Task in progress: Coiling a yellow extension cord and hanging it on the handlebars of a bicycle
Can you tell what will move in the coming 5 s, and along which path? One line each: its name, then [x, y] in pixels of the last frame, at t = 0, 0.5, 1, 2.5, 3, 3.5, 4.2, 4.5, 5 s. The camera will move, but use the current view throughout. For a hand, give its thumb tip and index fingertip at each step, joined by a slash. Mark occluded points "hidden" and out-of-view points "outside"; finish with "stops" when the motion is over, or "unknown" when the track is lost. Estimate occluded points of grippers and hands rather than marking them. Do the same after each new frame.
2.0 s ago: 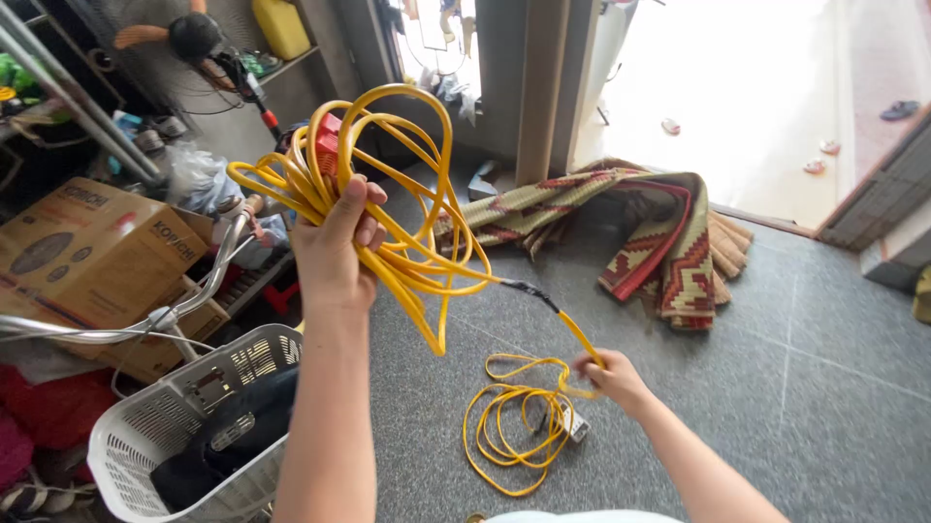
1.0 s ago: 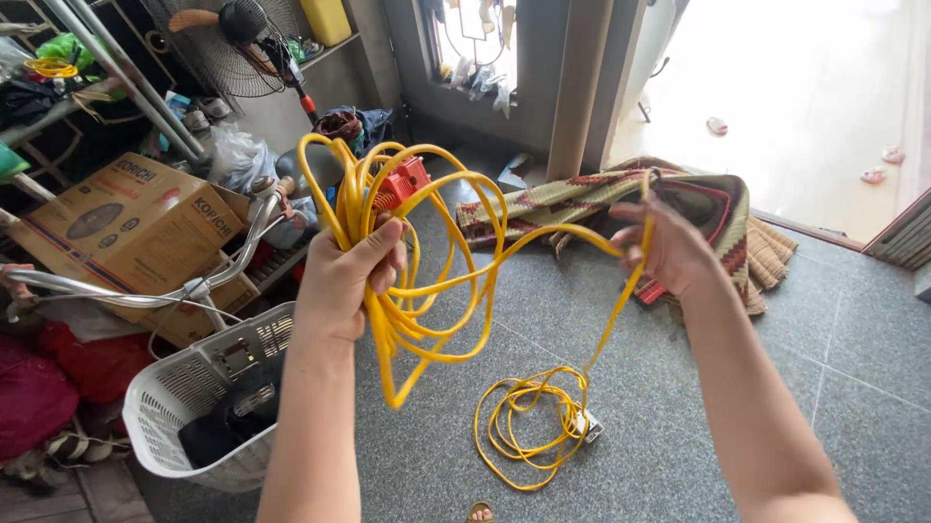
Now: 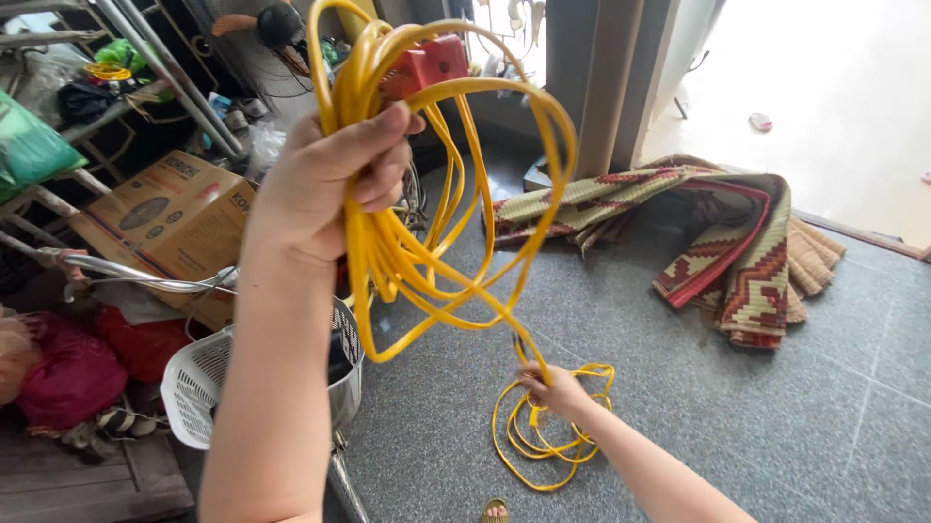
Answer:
yellow extension cord: [422, 189] [348, 203] [316, 222] [482, 277] [466, 298] [487, 295] [517, 313] [488, 305] [469, 317]
left hand: [399, 113]/[395, 126] [282, 197]/[281, 196] [310, 185]/[311, 204] [493, 250]/[494, 244] [474, 242]/[469, 252] [484, 246]/[484, 254] [478, 252]/[498, 283] [475, 239]/[475, 268] [457, 257]/[461, 284]
right hand: [522, 380]/[515, 372] [668, 261]/[667, 259] [657, 254]/[660, 260] [509, 195]/[480, 196] [561, 255]/[552, 245] [525, 303]/[516, 282] [568, 230]/[562, 237] [560, 296]/[566, 277] [592, 273]/[587, 274]

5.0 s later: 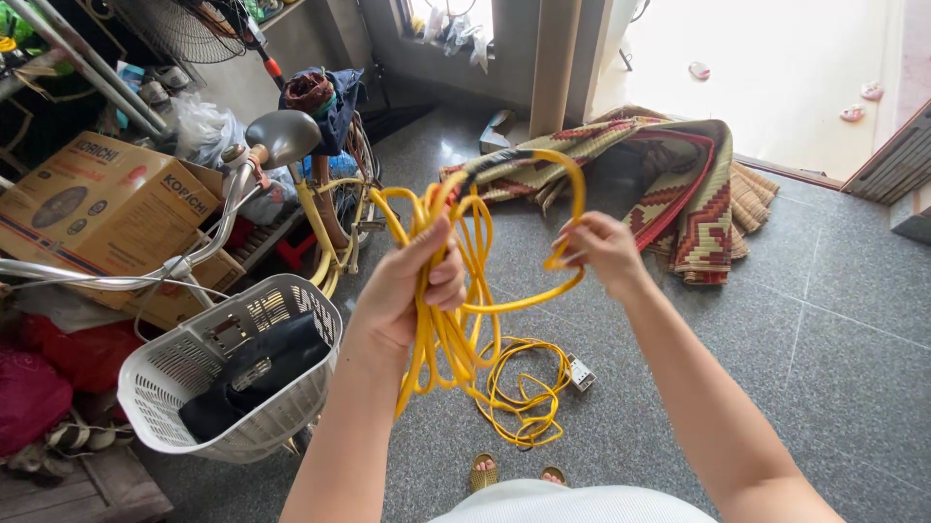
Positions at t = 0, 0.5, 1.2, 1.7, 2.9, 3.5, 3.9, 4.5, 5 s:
yellow extension cord: [454, 283] [490, 297] [482, 300] [479, 263] [414, 233] [412, 248] [415, 242] [411, 242] [414, 222]
left hand: [440, 220]/[447, 248] [476, 246]/[502, 256] [468, 235]/[499, 229] [458, 170]/[482, 174] [409, 213]/[417, 211] [415, 221]/[419, 225] [418, 213]/[420, 223] [398, 186]/[416, 198] [376, 160]/[397, 162]
right hand: [570, 228]/[565, 229] [621, 159]/[607, 199] [524, 246]/[522, 246] [544, 406]/[524, 369] [506, 156]/[501, 154] [455, 141]/[460, 129] [495, 238]/[506, 213] [512, 262]/[509, 226] [482, 289]/[494, 292]

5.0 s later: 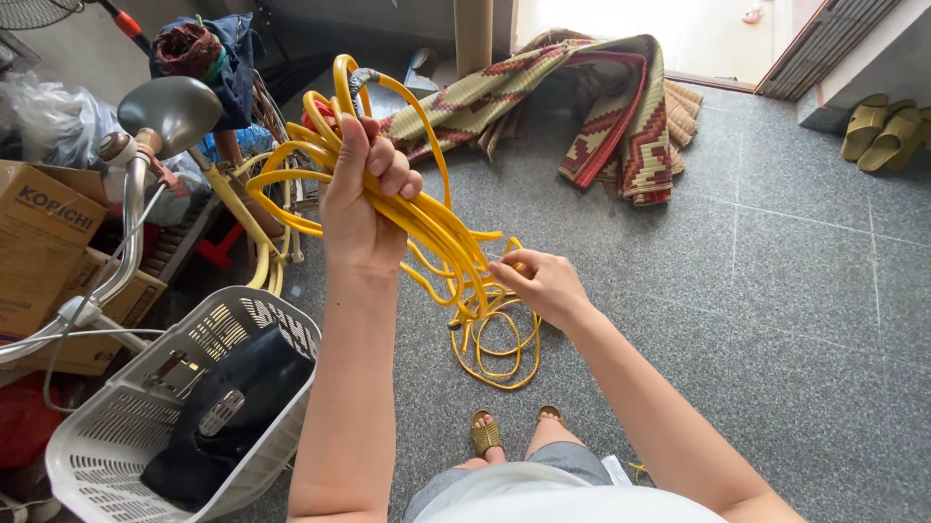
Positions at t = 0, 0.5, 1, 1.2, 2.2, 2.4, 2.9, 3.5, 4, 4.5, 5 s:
yellow extension cord: [400, 203] [343, 211] [293, 232] [230, 239] [470, 139] [418, 136] [318, 229] [411, 245] [434, 259] [516, 261] [550, 247]
left hand: [346, 130]/[374, 128] [327, 147]/[348, 159] [230, 187]/[261, 198] [214, 188]/[235, 211] outside outside [266, 198]/[299, 205] [415, 217]/[421, 179] [441, 205]/[446, 219] [590, 274]/[576, 272] [641, 249]/[640, 238]
right hand: [488, 265]/[496, 263] [580, 237]/[577, 210] [791, 202]/[803, 194] [801, 227]/[817, 217] [495, 317]/[462, 290] [475, 337]/[467, 310] [603, 116]/[586, 113] [473, 88]/[434, 95] [510, 190]/[520, 183] [525, 191]/[535, 154] [544, 239]/[525, 223]

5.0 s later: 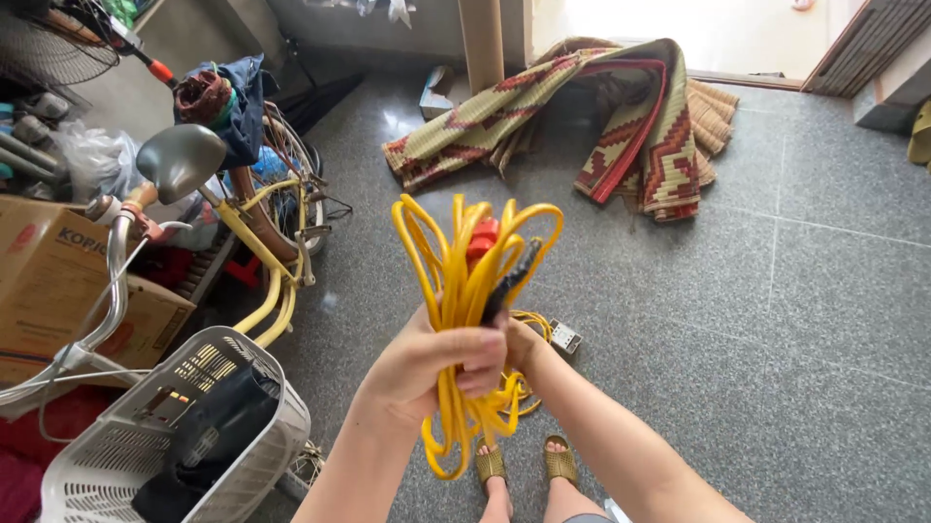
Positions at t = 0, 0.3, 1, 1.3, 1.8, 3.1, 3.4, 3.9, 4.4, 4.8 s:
yellow extension cord: [468, 312] [460, 285] [494, 267] [509, 255] [522, 251] [480, 271] [427, 293] [357, 259] [307, 279] [407, 316]
left hand: [501, 347]/[503, 333] [457, 340]/[437, 334] [491, 354]/[471, 341] [528, 381]/[521, 359] [531, 385]/[542, 352] [488, 327]/[481, 342] [409, 262]/[410, 297] [286, 266]/[303, 263] [174, 316]/[209, 317] [406, 314]/[402, 307]
right hand: [491, 290]/[478, 271] [500, 268]/[503, 261] [527, 234]/[534, 219] [524, 216]/[532, 198] [525, 191]/[532, 168] [496, 225]/[498, 190] [533, 368]/[511, 300] [544, 328]/[540, 318] [558, 259]/[563, 271] [505, 163]/[488, 181]

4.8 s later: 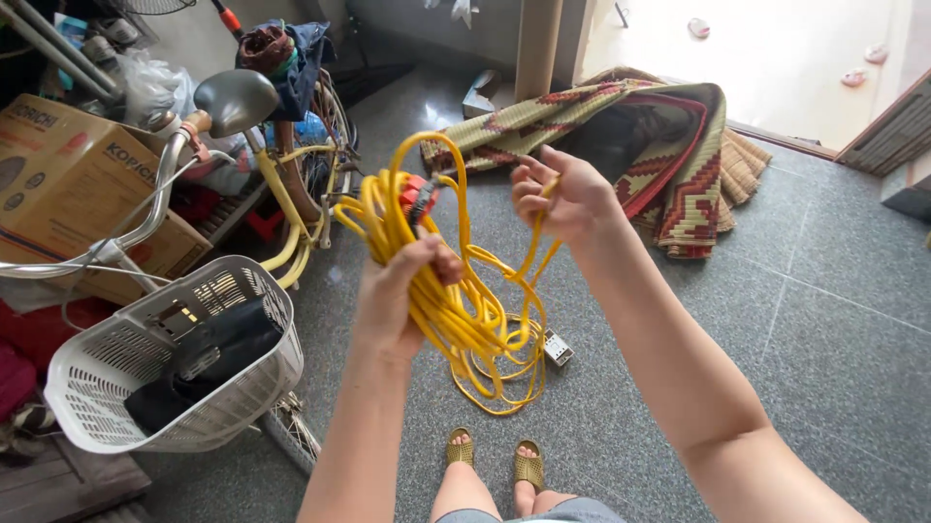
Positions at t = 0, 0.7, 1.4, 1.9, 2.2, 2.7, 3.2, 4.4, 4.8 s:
yellow extension cord: [429, 261] [497, 290] [459, 270] [493, 304] [492, 323] [520, 308] [507, 309] [422, 339] [380, 331]
left hand: [436, 245]/[433, 241] [506, 271]/[498, 257] [464, 248]/[462, 242] [493, 276]/[502, 294] [512, 314]/[513, 306] [520, 327]/[505, 333] [506, 298]/[495, 311] [423, 325]/[416, 327] [377, 312]/[372, 319]
right hand: [543, 148]/[524, 162] [513, 125]/[466, 151] [513, 302]/[504, 295] [497, 263]/[541, 206] [495, 259]/[513, 234] [545, 246]/[553, 238] [536, 306]/[581, 270] [572, 396]/[567, 384] [695, 397]/[703, 413]

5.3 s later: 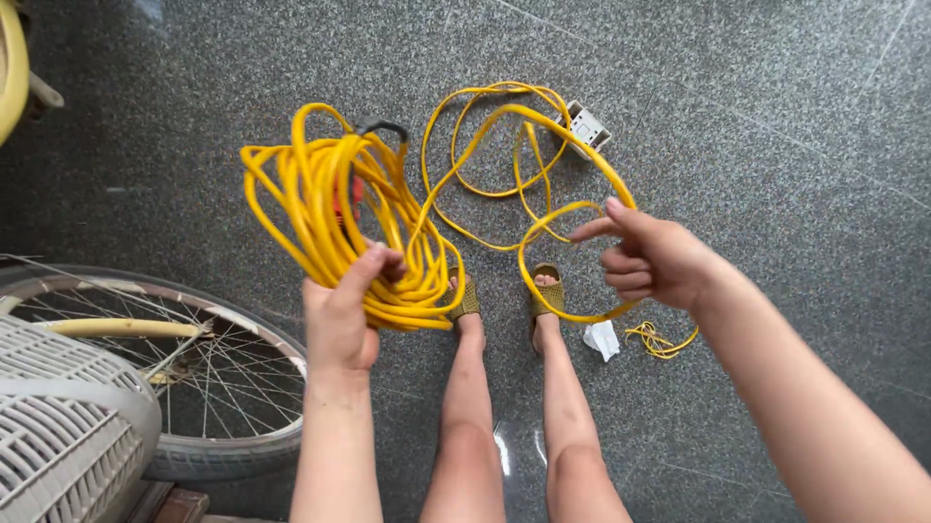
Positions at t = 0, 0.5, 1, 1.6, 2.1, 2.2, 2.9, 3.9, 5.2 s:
yellow extension cord: [364, 225] [441, 254] [456, 265] [445, 268] [503, 273] [514, 265] [585, 325] [565, 300] [364, 329]
left hand: [383, 253]/[368, 241] [458, 277]/[472, 267] [432, 297]/[453, 293] [431, 314]/[437, 293] [491, 329]/[499, 326] [519, 341]/[530, 326] [735, 441]/[739, 406] [689, 379]/[655, 343] [468, 481]/[464, 472]
right hand: [608, 200]/[578, 239] [465, 213]/[478, 183] [573, 220]/[553, 192] [567, 290]/[556, 274] [575, 254]/[603, 185] [552, 253]/[597, 165] [539, 290]/[543, 219] [550, 261]/[552, 243] [614, 237]/[617, 241]

